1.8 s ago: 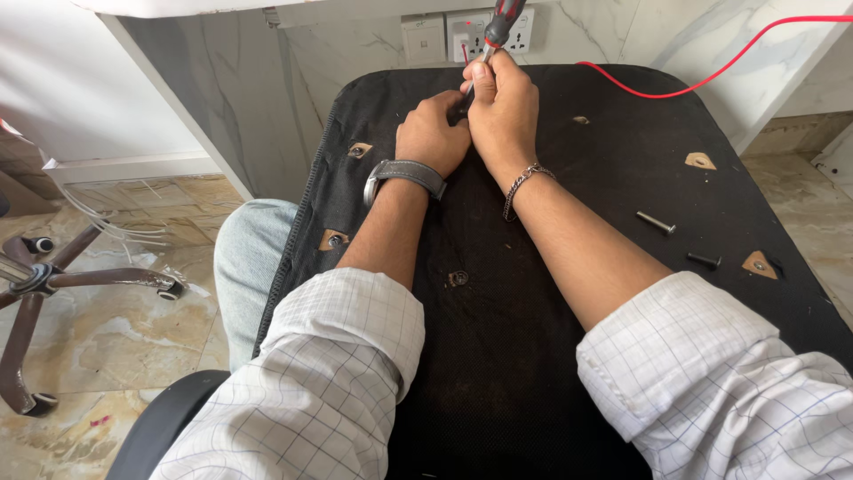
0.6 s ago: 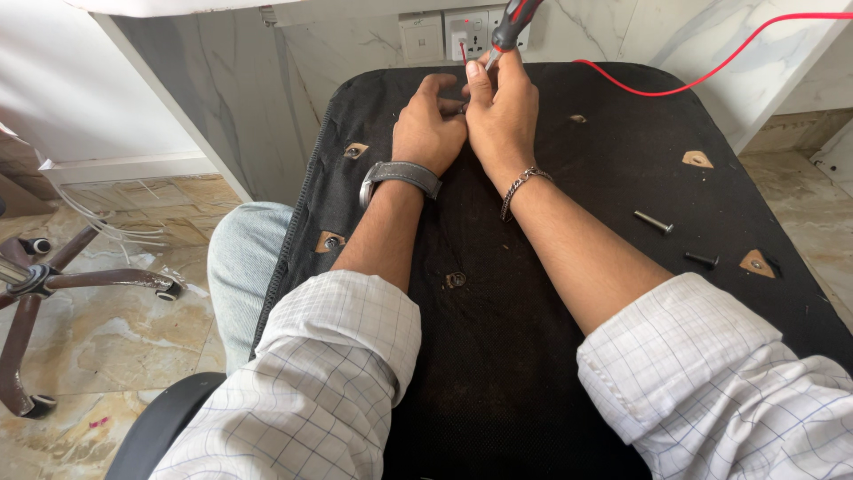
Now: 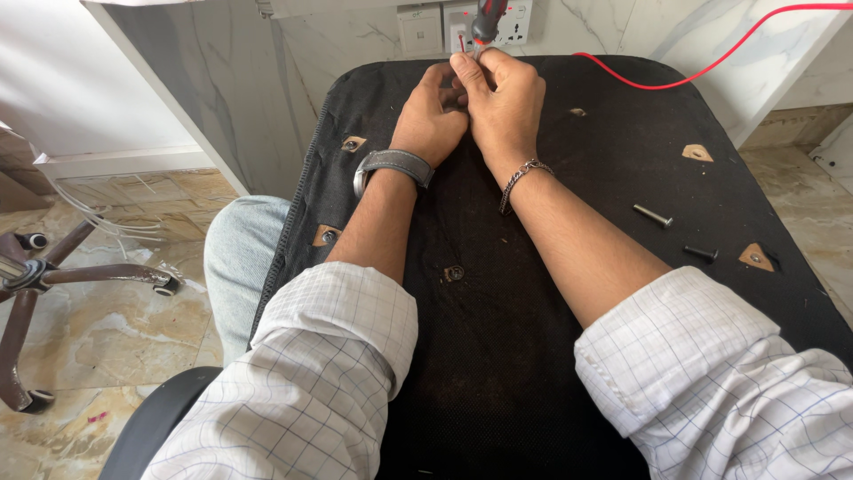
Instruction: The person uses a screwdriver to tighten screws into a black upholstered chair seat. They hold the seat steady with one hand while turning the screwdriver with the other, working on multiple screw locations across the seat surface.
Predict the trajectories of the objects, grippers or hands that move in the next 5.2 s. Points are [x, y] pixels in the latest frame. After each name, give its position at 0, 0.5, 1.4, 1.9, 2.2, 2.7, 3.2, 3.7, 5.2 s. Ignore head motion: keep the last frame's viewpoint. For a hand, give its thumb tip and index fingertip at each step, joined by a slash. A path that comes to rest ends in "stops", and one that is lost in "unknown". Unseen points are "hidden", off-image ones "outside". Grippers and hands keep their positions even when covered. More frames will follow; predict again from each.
left hand: [464, 112]/[457, 68] [464, 108]/[459, 72] [465, 110]/[459, 73] [462, 111]/[459, 75] [463, 111]/[459, 76] [460, 101]/[457, 82] [463, 97]/[464, 95] [467, 89]/[464, 92] [472, 81]/[470, 82]
right hand: [457, 54]/[459, 70] [459, 53]/[464, 74] [464, 59]/[465, 74] [464, 58]/[467, 75] [463, 59]/[463, 72] [454, 67]/[468, 81] [469, 47]/[499, 21] [463, 55]/[505, 18] [467, 42]/[482, 26]

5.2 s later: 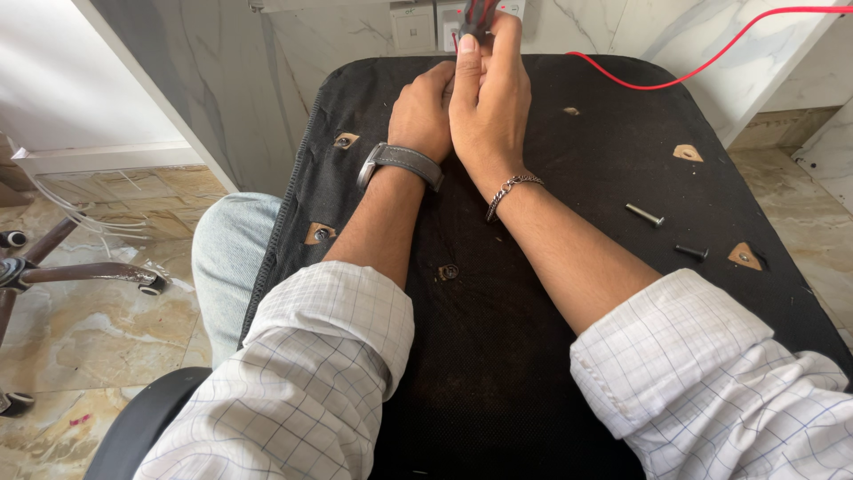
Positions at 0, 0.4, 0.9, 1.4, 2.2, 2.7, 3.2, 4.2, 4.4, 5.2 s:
red and grey screwdriver: [476, 20] [499, 28] [487, 23] [480, 22] [471, 24] [475, 24] [484, 20] [478, 21] [487, 25] [488, 24]
right hand: [462, 39]/[477, 23] [469, 44]/[513, 20] [461, 42]/[486, 26] [455, 38]/[478, 30] [457, 43]/[473, 23] [454, 45]/[484, 25] [465, 44]/[495, 18] [463, 42]/[481, 26] [468, 38]/[483, 30] [458, 37]/[493, 25]

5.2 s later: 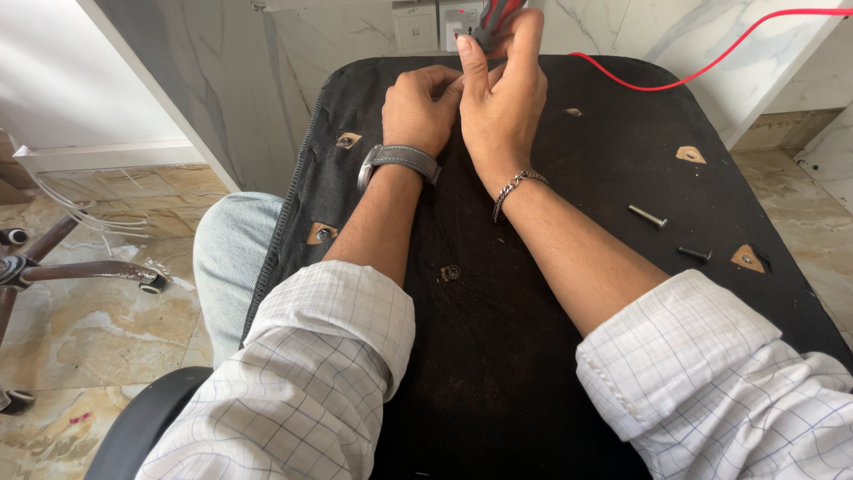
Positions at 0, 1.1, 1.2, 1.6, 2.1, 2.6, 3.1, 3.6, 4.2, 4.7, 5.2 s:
red and grey screwdriver: [490, 25] [474, 25] [476, 26] [491, 27] [489, 24] [488, 24] [478, 23] [474, 29] [471, 29] [464, 31] [462, 25]
right hand: [461, 38]/[495, 27] [457, 49]/[475, 25] [460, 45]/[469, 30] [467, 44]/[492, 31] [470, 36]/[490, 30] [464, 38]/[494, 26] [470, 42]/[479, 25] [450, 42]/[491, 23] [459, 45]/[478, 33] [443, 45]/[479, 34] [456, 49]/[483, 23]

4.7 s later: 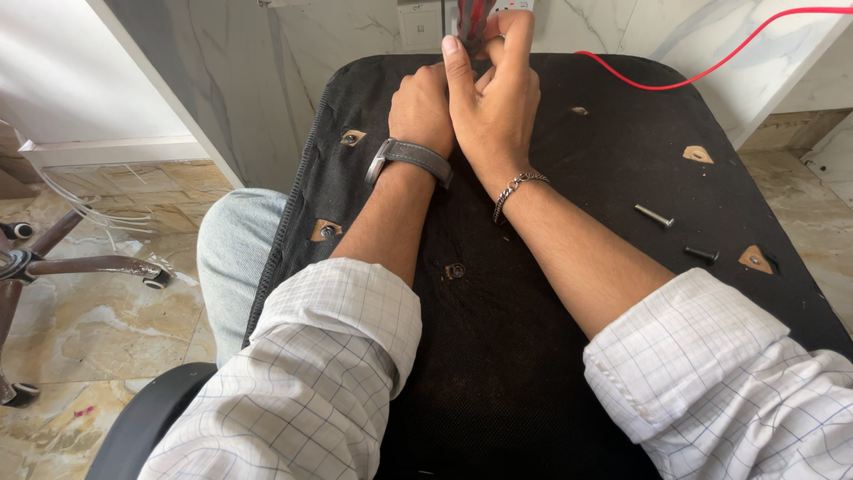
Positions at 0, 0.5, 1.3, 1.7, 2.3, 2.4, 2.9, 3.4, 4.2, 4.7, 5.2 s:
right hand: [449, 42]/[486, 31] [463, 46]/[490, 19] [455, 34]/[486, 21] [458, 42]/[483, 20] [457, 47]/[475, 15] [459, 52]/[476, 16] [461, 50]/[478, 19] [457, 52]/[479, 27] [451, 40]/[474, 14] [447, 41]/[470, 21] [453, 41]/[480, 27]

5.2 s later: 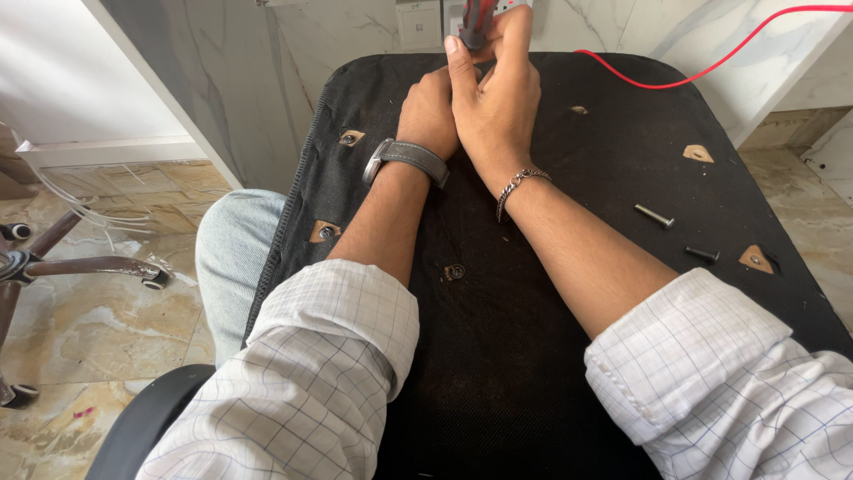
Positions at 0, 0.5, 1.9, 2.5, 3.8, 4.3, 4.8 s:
left hand: [475, 84]/[474, 85] [477, 87]/[477, 83] [456, 90]/[457, 115] [465, 92]/[457, 99] [462, 86]/[459, 96] [464, 85]/[457, 96] [469, 81]/[460, 99]
right hand: [453, 41]/[480, 27] [451, 40]/[479, 23] [456, 44]/[473, 16] [446, 53]/[473, 30] [475, 51]/[490, 16] stops

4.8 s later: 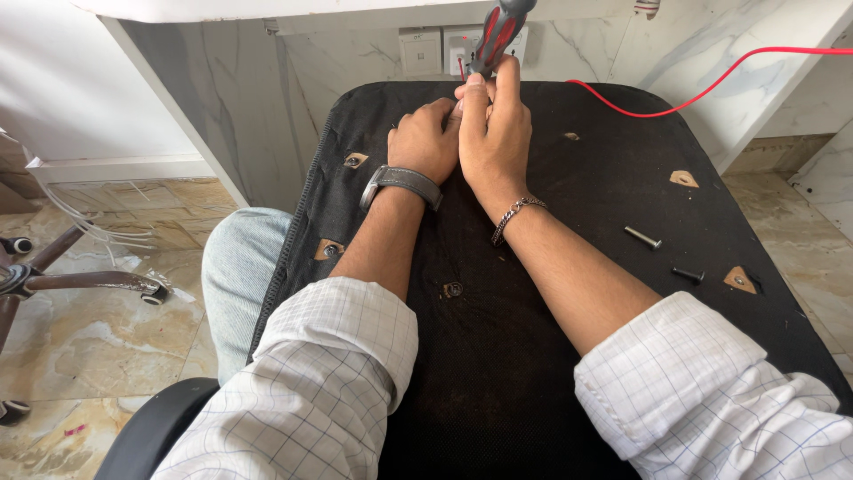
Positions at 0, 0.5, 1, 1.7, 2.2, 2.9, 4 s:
red and grey screwdriver: [485, 57] [491, 56] [494, 56] [489, 62] [475, 65] [481, 52] [467, 47]
left hand: [466, 104]/[458, 120] [466, 118]/[461, 120] [467, 112]/[461, 116] [470, 103]/[461, 102] [456, 112]/[455, 123] [462, 122]/[465, 120] [456, 117]/[455, 125]
right hand: [473, 79]/[484, 59] [474, 77]/[497, 51] [469, 79]/[493, 57] [463, 80]/[484, 68] [449, 90]/[474, 76] [460, 96]/[455, 96] [455, 96]/[461, 103]

